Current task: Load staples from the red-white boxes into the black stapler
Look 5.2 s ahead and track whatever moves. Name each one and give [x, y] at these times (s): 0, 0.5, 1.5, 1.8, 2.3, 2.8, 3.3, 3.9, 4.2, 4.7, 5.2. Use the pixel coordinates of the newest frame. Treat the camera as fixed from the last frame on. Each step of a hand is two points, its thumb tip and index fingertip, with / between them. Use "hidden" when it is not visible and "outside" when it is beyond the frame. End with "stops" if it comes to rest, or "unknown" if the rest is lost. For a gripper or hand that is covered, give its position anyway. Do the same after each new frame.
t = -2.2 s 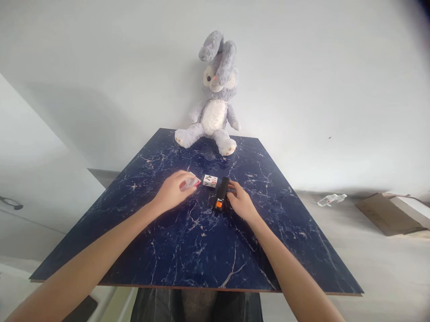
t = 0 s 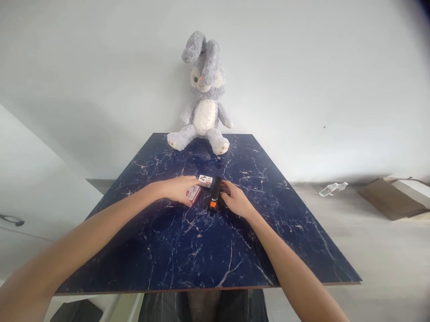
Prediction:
red-white staple box: [193, 192] [193, 189] [195, 194] [194, 196] [178, 186] [204, 196] [204, 198] stops
red-white staple box: [193, 198] [194, 196] [195, 200] [194, 202] [179, 191] [204, 204] [203, 205] [203, 205] [203, 205] [203, 209] [203, 209]
left hand: [191, 205]/[207, 185] [197, 202]/[203, 182] [196, 208]/[207, 188] [195, 210]/[207, 186] [181, 199]/[188, 177] [207, 216]/[213, 177] [203, 214]/[211, 178] [206, 214]/[211, 180] [207, 213]/[210, 180] [200, 182]/[208, 178] [197, 185]/[205, 182]

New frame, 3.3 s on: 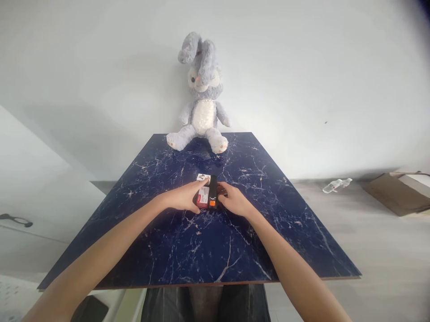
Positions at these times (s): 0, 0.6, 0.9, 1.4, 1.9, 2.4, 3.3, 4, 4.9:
black stapler with orange tip: [213, 192] [212, 193] [214, 192] [213, 192] [215, 192] [215, 193] [255, 181] [276, 177] [279, 178]
red-white staple box: [203, 196] [203, 196] [203, 196] [203, 198] [203, 198] [203, 198] [247, 186] [266, 181] [268, 183]
red-white staple box: [202, 203] [202, 203] [202, 203] [202, 207] [202, 207] [202, 207] [248, 193] hidden [268, 190]
red-white staple box: [202, 210] [202, 210] [202, 210] [202, 210] [202, 210] [202, 210] [248, 196] hidden [269, 193]
small white box with black print: [203, 178] [203, 178] [203, 178] [203, 179] [203, 181] [205, 184] [245, 174] [264, 171] [263, 172]
left hand: [202, 212]/[209, 177] [205, 211]/[209, 178] [206, 211]/[208, 178] [199, 181]/[207, 177] [196, 183]/[204, 181] [193, 209]/[205, 175] [243, 200]/[249, 166] [225, 193]/[230, 182] [200, 200]/[204, 195]
right hand: [221, 196]/[213, 185] [222, 195]/[213, 185] [222, 196]/[213, 185] [222, 197]/[213, 185] [221, 196]/[212, 186] [221, 196]/[212, 185] [260, 172]/[253, 177] [275, 175]/[273, 168] [209, 191]/[207, 189]

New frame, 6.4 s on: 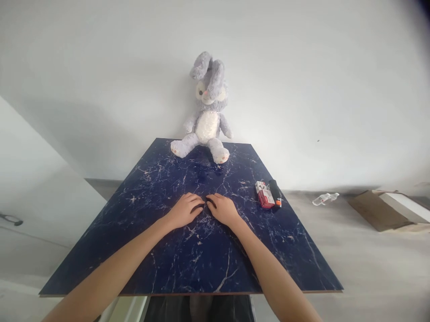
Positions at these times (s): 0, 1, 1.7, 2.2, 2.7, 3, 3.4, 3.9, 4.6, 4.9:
black stapler with orange tip: [275, 193] [275, 193] [268, 187] [233, 190] [173, 182] [176, 181] [176, 182] [174, 182] stops
red-white staple box: [265, 198] [265, 198] [242, 197] [224, 197] [161, 182] [162, 183] [158, 181] [150, 177] [148, 181] [154, 177]
red-white staple box: [265, 204] [265, 204] [242, 203] [224, 203] hidden hidden hidden [157, 183] stops
small white box with black print: [261, 186] [261, 186] [258, 187] [222, 185] [170, 176] stops
left hand: [201, 209]/[206, 204] [201, 207]/[204, 199] [193, 199]/[198, 195] [178, 194]/[181, 191] [162, 185]/[160, 179] [165, 187]/[160, 177] [158, 184]/[157, 178] [146, 181]/[147, 175] [152, 183]/[152, 179] [152, 181]/[154, 176]
right hand: [209, 202]/[206, 197] [210, 207]/[206, 200] [260, 183]/[263, 179] [228, 189]/[232, 194] [186, 179]/[187, 175] [188, 182]/[184, 171] [193, 178]/[189, 175] [196, 180]/[189, 179] [194, 170]/[194, 169] [189, 168]/[190, 167]

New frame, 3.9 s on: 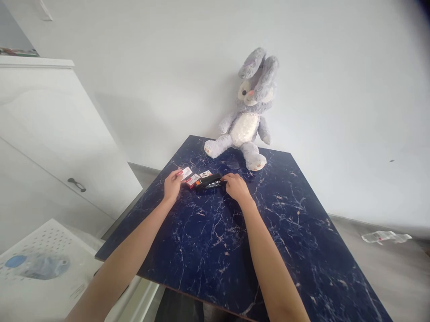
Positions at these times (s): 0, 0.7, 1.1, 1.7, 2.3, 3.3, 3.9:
red-white staple box: [185, 173] [183, 175] [189, 174] [201, 177] [201, 176] [190, 172] [188, 177]
left hand: [182, 175]/[183, 170] [187, 178]/[187, 174] [188, 177]/[189, 172] [197, 179]/[198, 175] [196, 178]/[197, 174] [189, 176]/[189, 173] [198, 190]/[199, 176]
right hand: [229, 183]/[221, 181] [229, 173]/[228, 172] [225, 171]/[225, 169] [211, 170]/[212, 170] [209, 170]/[208, 169] [222, 172]/[221, 168] [217, 186]/[218, 170]

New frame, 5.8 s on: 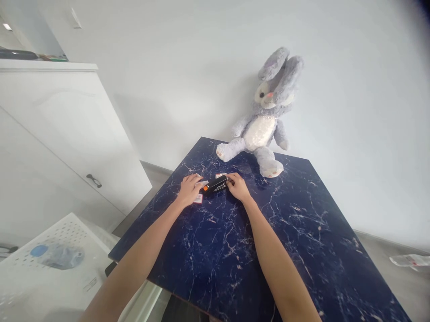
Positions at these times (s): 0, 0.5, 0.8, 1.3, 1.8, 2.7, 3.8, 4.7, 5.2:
black stapler with orange tip: [216, 185] [215, 185] [214, 184] [215, 186] [253, 226] [266, 219] [268, 221] [270, 223] [284, 231]
red-white staple box: [202, 184] hidden hidden hidden hidden [244, 205] stops
red-white staple box: [198, 199] hidden hidden hidden hidden hidden [237, 230] [237, 230] [246, 236]
small white box with black print: [220, 176] [213, 179] [212, 178] [230, 192] [253, 211] [260, 207] stops
left hand: [200, 183]/[204, 178] [211, 198]/[206, 177] [211, 196]/[208, 180] [212, 197]/[214, 177] [241, 232]/[252, 208] [237, 222]/[246, 201] [237, 215]/[242, 208] [235, 211]/[240, 208] [238, 242]/[242, 231]
right hand: [229, 182]/[224, 176] [226, 186]/[221, 171] [223, 189]/[219, 171] [235, 194]/[232, 178] [271, 229]/[263, 206] [263, 223]/[272, 225] [270, 224]/[270, 223] [276, 226]/[272, 222] [297, 221]/[294, 221]

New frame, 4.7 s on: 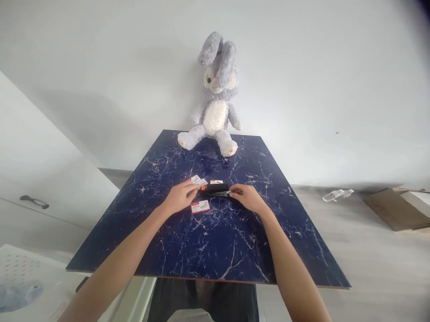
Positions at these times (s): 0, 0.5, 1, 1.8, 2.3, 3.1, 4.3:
red-white staple box: [200, 207] [207, 208] [211, 196] [202, 188] [200, 185] [206, 188] [211, 211]
left hand: [196, 191]/[202, 188] [200, 215]/[204, 205] [203, 197]/[208, 190] [196, 185]/[197, 185] [195, 183]/[197, 182] [198, 188]/[203, 182] [199, 189]/[202, 190]
right hand: [232, 194]/[229, 192] [243, 185]/[242, 185] [217, 197]/[215, 191] [218, 197]/[212, 192] [238, 182]/[236, 185] [226, 188]/[225, 189] [236, 193]/[235, 192]

